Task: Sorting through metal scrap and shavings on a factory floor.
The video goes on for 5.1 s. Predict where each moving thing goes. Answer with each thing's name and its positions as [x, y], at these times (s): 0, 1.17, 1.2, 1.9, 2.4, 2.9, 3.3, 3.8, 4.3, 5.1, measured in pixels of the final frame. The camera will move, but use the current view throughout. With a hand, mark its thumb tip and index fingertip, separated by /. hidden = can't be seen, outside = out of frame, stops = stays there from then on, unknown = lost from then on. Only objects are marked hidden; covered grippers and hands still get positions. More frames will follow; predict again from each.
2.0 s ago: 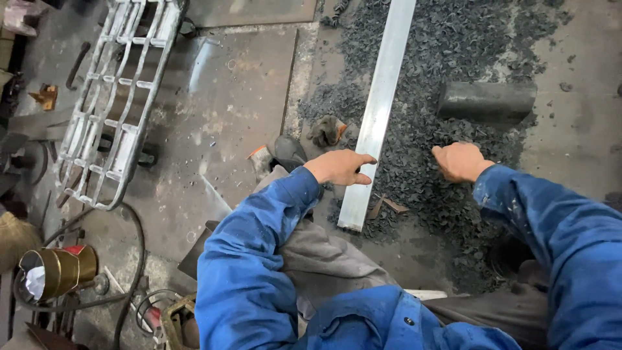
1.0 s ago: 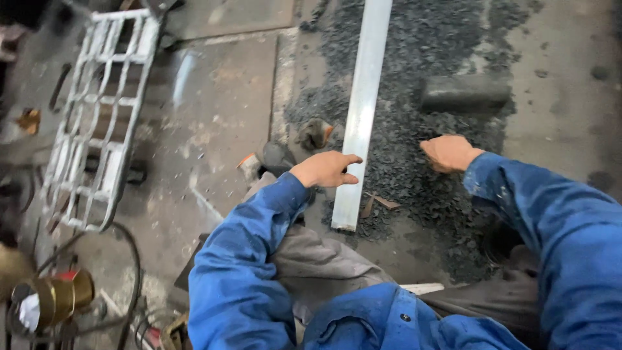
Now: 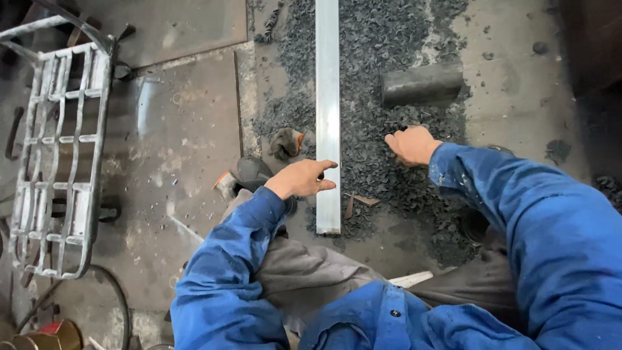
left hand: [333, 187]/[335, 164] [339, 191]/[342, 168] [340, 191]/[342, 168] [337, 188]/[339, 164] [336, 187]/[338, 162] [337, 188]/[339, 164] [338, 189]/[339, 164] [336, 187]/[338, 165] [337, 186]/[340, 163] [362, 178]/[365, 153]
right hand: [398, 157]/[396, 143] [404, 155]/[405, 153] [404, 155]/[405, 153] [409, 164]/[413, 151] [407, 158]/[406, 147] [404, 163]/[405, 146] [404, 161]/[406, 151] [403, 162]/[405, 153] [406, 160]/[407, 150] [405, 150]/[403, 145]

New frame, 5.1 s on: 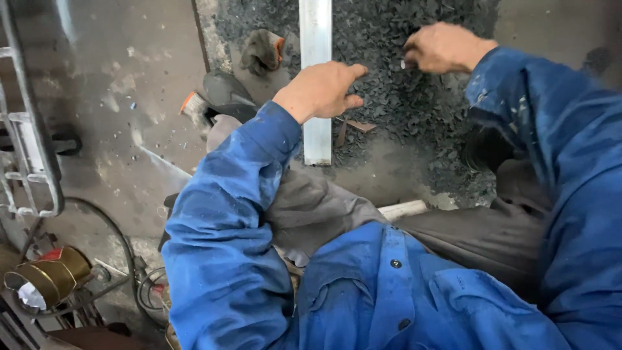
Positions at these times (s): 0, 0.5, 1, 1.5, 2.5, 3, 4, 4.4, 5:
dark bolt with rusty metal block: [412, 60] [424, 54] [430, 29] [438, 33] [434, 29] [434, 31] [432, 31] [433, 33] [433, 37]
left hand: [360, 103]/[363, 68] [363, 100]/[369, 65] [353, 118]/[361, 83] [337, 123]/[338, 94] [333, 119]/[335, 86] stops
right hand: [410, 60]/[408, 52] [426, 69]/[431, 43] [407, 74]/[408, 66] [410, 75]/[411, 66] [411, 76]/[408, 56] [411, 71]/[408, 59] [406, 77]/[401, 60] [408, 76]/[394, 62] [408, 78]/[393, 65]

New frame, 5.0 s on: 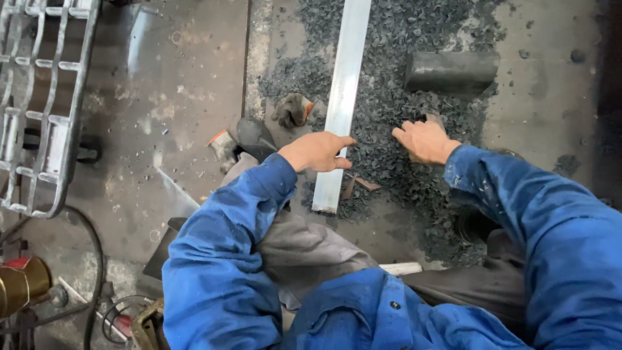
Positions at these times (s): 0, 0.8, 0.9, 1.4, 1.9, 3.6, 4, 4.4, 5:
dark bolt with rusty metal block: [433, 121] [432, 123] [433, 122] [432, 121] [432, 122] [432, 139] [425, 121] stops
left hand: [349, 167]/[353, 141] [350, 167]/[354, 142] [350, 168]/[355, 142] [351, 167]/[355, 141] [351, 168]/[356, 142] [355, 146]/[365, 125] [404, 135]/[409, 117] [409, 125]/[406, 122] [414, 122]/[411, 124]
right hand: [410, 148]/[399, 135] [410, 149]/[397, 137] [409, 152]/[395, 137] [410, 151]/[398, 137] [410, 146]/[401, 137] [485, 151]/[463, 136] [463, 257]/[457, 217] [464, 220]/[460, 181] [477, 230]/[472, 192]

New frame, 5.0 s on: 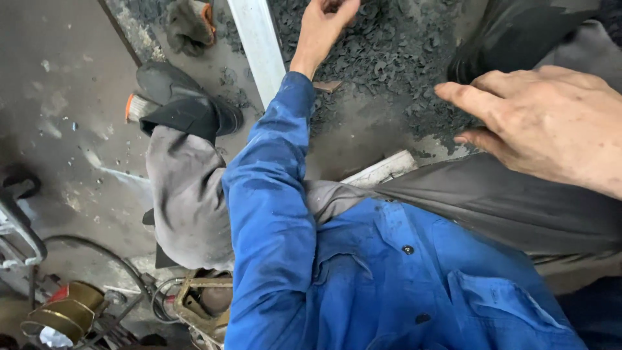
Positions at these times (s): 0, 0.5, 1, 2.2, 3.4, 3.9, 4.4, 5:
left hand: [348, 0]/[346, 2] outside outside outside/[336, 13] [339, 3]/[347, 14] [343, 12]/[346, 7] [340, 8]/[344, 7] [340, 6]/[347, 12]
right hand: [462, 141]/[443, 90] [459, 123]/[443, 69] [444, 121]/[421, 67] [409, 108]/[389, 75] [405, 117]/[390, 80] [404, 116]/[385, 79] [405, 120]/[389, 84] [408, 120]/[390, 83]

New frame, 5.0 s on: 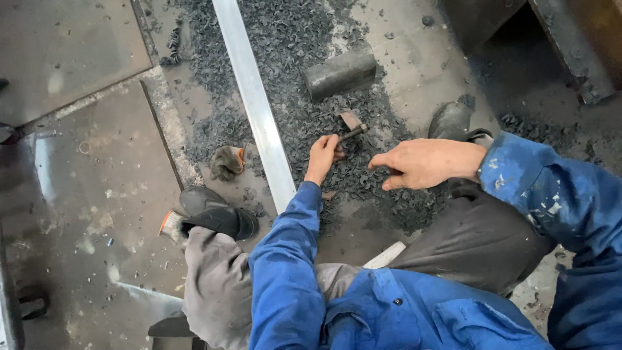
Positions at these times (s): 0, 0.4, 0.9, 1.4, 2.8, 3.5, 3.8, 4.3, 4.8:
left hand: [334, 135]/[339, 139] [337, 136]/[341, 139] [341, 134]/[342, 134] [339, 137]/[344, 144] [333, 139]/[339, 146] [334, 138]/[340, 146] [334, 139]/[338, 146] [340, 143]/[338, 138] [346, 141]/[345, 139]
right hand: [386, 190]/[371, 170] [386, 190]/[372, 170] [385, 190]/[371, 170] [387, 190]/[376, 169] [387, 193]/[372, 170] [388, 193]/[372, 170] [387, 193]/[371, 171] [389, 193]/[372, 171] [382, 192]/[356, 159]

